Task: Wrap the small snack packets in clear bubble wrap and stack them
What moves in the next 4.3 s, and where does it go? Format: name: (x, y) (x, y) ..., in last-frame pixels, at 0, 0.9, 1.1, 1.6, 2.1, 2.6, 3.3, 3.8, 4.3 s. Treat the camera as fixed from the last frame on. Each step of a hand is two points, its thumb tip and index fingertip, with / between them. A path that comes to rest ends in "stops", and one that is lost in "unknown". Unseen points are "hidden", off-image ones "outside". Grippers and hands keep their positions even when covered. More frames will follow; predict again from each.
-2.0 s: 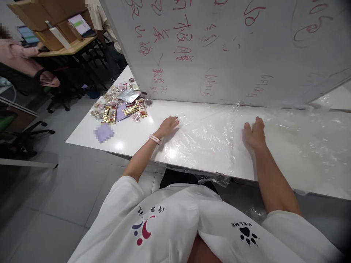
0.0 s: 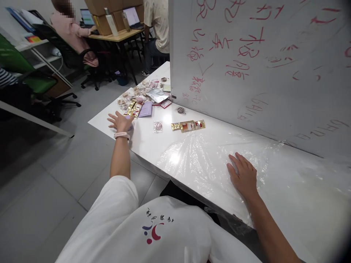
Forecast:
purple snack packets: (122, 126) (141, 113) (145, 110) (181, 105) (222, 183) (227, 183) (219, 181) (217, 177) (217, 178)
clear bubble wrap sheet: (206, 164) (206, 164) (206, 164) (206, 164) (206, 164) (208, 163) (211, 160) (207, 156) (207, 159)
left hand: (134, 117)/(120, 112) (154, 105)/(148, 98) (162, 109)/(153, 102) (170, 118)/(176, 101) (220, 199)/(229, 180) (220, 189)/(224, 176) (209, 169)/(209, 160) (156, 170)/(151, 161) (176, 169)/(177, 170)
right hand: (230, 165)/(229, 156) (230, 165)/(229, 157) (230, 165)/(229, 157) (231, 165)/(229, 156) (268, 189)/(260, 180) unknown

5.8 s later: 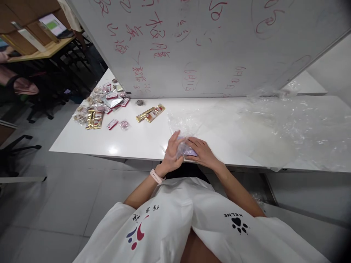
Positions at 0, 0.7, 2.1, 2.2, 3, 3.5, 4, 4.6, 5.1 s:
purple snack packets: (188, 148) (189, 149) (183, 147) (180, 140) (180, 134) (189, 153) (219, 153) outside hidden
clear bubble wrap sheet: (186, 135) (192, 136) (181, 132) (180, 132) (179, 131) (188, 150) (217, 154) outside hidden
left hand: (184, 152)/(186, 138) (184, 147)/(184, 147) (186, 149)/(184, 144) (181, 141)/(179, 143) (173, 137)/(168, 131) (191, 142)/(192, 144) (185, 141)/(186, 143) (186, 143)/(187, 143) (187, 142)/(189, 143)
right hand: (186, 156)/(184, 142) (210, 131)/(210, 134) (187, 146)/(183, 144) (185, 139)/(184, 141) (185, 140)/(183, 135) (192, 151)/(187, 140) (221, 149)/(212, 150) outside (284, 80)/(284, 89)

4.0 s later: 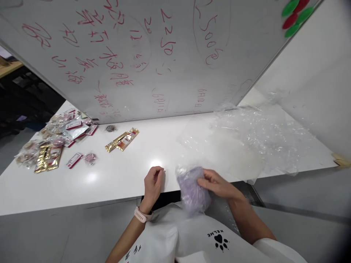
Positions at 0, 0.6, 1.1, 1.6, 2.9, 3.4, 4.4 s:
purple snack packets: (194, 188) (302, 86) hidden hidden hidden (242, 119) (242, 119)
long gold snack packets: (122, 140) (122, 140) (122, 140) (127, 138) hidden (126, 171) (101, 172)
clear bubble wrap sheet: (193, 188) (302, 86) hidden hidden hidden (242, 119) (242, 119)
clear bubble wrap sheet: hidden hidden hidden hidden (227, 111) (161, 161) (148, 167)
left hand: (162, 170)/(164, 171) (164, 171)/(165, 171) (165, 171)/(167, 171) (134, 142)/(124, 134) unknown
right hand: (196, 180)/(189, 180) (298, 90)/(283, 88) (239, 99)/(240, 105) (197, 159)/(192, 148) (238, 110)/(233, 112) (166, 184)/(160, 169) (230, 139)/(227, 123)

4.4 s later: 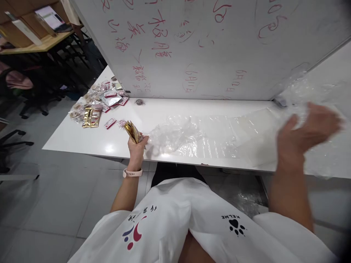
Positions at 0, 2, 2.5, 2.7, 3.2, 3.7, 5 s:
long gold snack packets: (133, 133) (139, 133) (189, 143) (188, 145) (182, 145) (183, 145) (180, 133)
clear bubble wrap sheet: (173, 137) (181, 142) (178, 142) (179, 140) (170, 133) (176, 134) (176, 128)
left hand: (150, 136)/(142, 135) (143, 139)/(137, 138) (192, 149)/(186, 140) (181, 146)/(183, 139) (166, 140)/(164, 132) (180, 155)/(180, 145) (176, 134)/(174, 133)
right hand: (269, 118)/(271, 100) (195, 187)/(196, 192) (186, 181)/(183, 183) (194, 160)/(190, 164) (168, 116)/(163, 116) (191, 152)/(184, 142) (185, 130)/(183, 130)

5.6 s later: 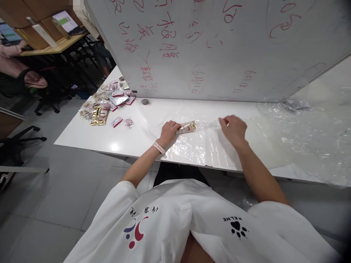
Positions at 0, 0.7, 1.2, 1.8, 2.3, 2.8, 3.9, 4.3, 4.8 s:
long gold snack packets: (186, 128) (185, 127) (181, 128) (176, 128) (187, 130) (185, 118) (195, 113) outside (332, 96)
clear bubble wrap sheet: (185, 126) (183, 124) (174, 124) (172, 126) (186, 127) (185, 116) (192, 112) outside (335, 94)
left hand: (180, 127)/(180, 127) (180, 130)/(182, 127) (179, 131)/(180, 130) (165, 123)/(164, 119) (182, 134)/(186, 125) (182, 116)/(181, 115) unknown
right hand: (219, 118)/(219, 124) (201, 120)/(200, 122) (185, 126)/(178, 124) (183, 130)/(178, 124) (189, 132)/(184, 127) (187, 114)/(188, 114) (198, 112)/(204, 113) outside unknown

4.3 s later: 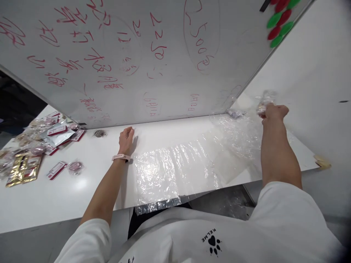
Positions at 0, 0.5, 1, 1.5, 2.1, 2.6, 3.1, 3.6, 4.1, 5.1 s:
long gold snack packets: (264, 107) (253, 110) (243, 113) (235, 115) stops
red and white snack packets: (56, 170) (56, 170) (56, 170) (56, 170) (53, 177) (58, 166) (76, 137) (86, 142) (149, 183) (145, 180)
clear bubble wrap sheet: (265, 104) (254, 108) (243, 112) (235, 115) stops
clear bubble wrap sheet: hidden hidden (244, 105) (132, 155) (153, 168) (153, 168) (153, 168) (153, 168) (153, 168) (147, 165)
round pink wrapped candy: (76, 167) (76, 167) (76, 167) (76, 167) (70, 168) (66, 169) (68, 169) stops
left hand: (132, 130)/(132, 128) (133, 130)/(133, 129) (136, 131)/(134, 128) (103, 156)/(117, 154) (86, 167)/(78, 159) (62, 171)/(57, 162) (80, 141)/(79, 135) (88, 146)/(83, 145) (153, 188)/(150, 178) (113, 185)/(116, 177)

